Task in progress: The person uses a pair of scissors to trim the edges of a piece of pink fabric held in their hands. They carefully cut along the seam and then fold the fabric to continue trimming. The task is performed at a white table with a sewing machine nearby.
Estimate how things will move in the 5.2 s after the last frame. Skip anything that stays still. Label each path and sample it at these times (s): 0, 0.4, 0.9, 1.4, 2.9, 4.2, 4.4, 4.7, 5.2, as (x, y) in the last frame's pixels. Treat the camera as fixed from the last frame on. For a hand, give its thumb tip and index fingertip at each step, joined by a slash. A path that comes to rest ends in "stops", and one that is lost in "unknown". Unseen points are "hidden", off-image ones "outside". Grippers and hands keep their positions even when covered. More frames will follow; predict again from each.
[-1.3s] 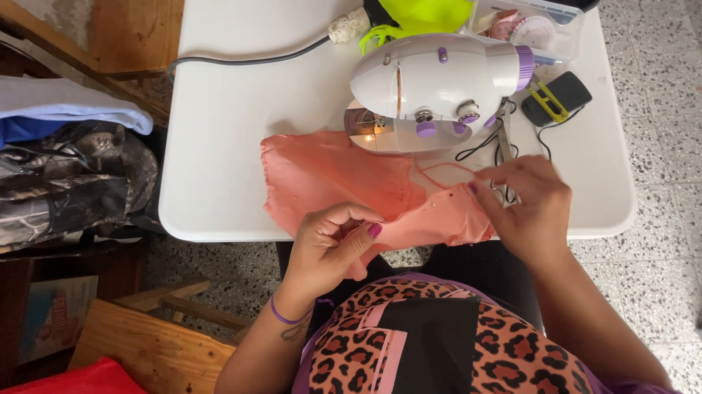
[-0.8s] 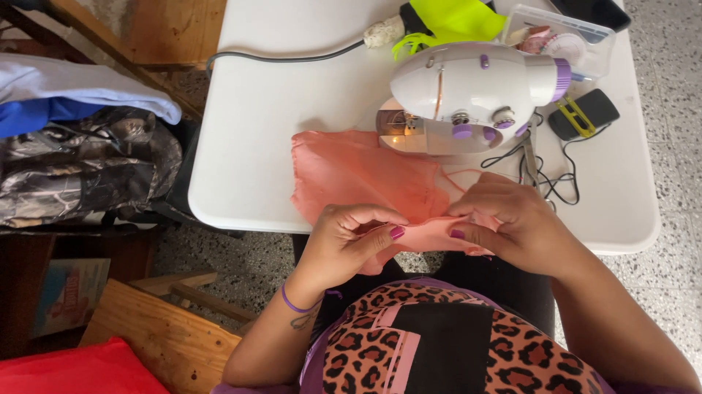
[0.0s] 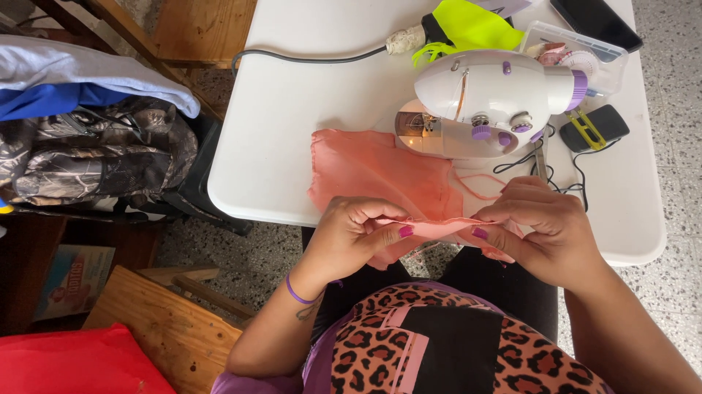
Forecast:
pink fabric piece: (397, 192) (407, 203) (369, 159) (246, 62) (355, 161) (311, 80) (319, 78) (331, 101) (346, 111)
left hand: (407, 229)/(410, 223) (394, 199)/(396, 195) (292, 104)/(289, 95) (161, 2)/outside (381, 120)/(380, 113) (268, 90)/(271, 92) (331, 125)/(346, 127) (388, 135)/(390, 145) (401, 139)/(410, 146)
right hand: (477, 230)/(479, 223) (478, 241)/(487, 232) (450, 120)/(456, 132) outside (426, 228)/(432, 234) (397, 1)/outside (410, 6)/(374, 4) (424, 32)/(391, 37) (436, 49)/(404, 54)

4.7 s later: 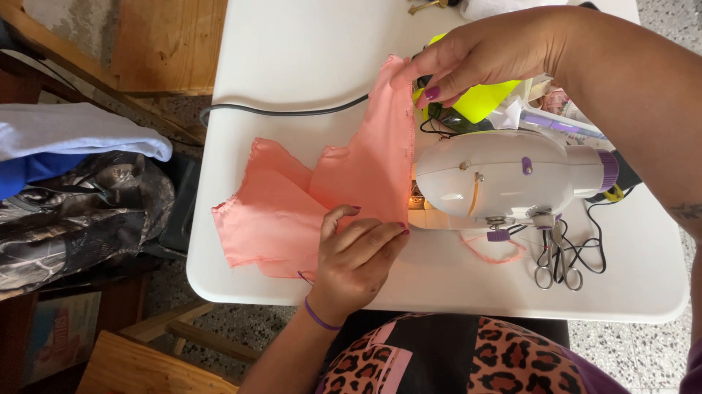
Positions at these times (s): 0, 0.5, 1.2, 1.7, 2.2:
pink fabric piece: (329, 188) (347, 189) (345, 198) (337, 198) (327, 250)
left hand: (400, 230)/(404, 241) (414, 227)/(425, 233) (415, 232)/(420, 244) (383, 243)/(390, 245) (355, 304)/(362, 294)
right hand: (433, 102)/(392, 101) (444, 109)/(405, 111) (437, 118)/(405, 121) (570, 87)/(535, 65) (390, 304)/(386, 261)

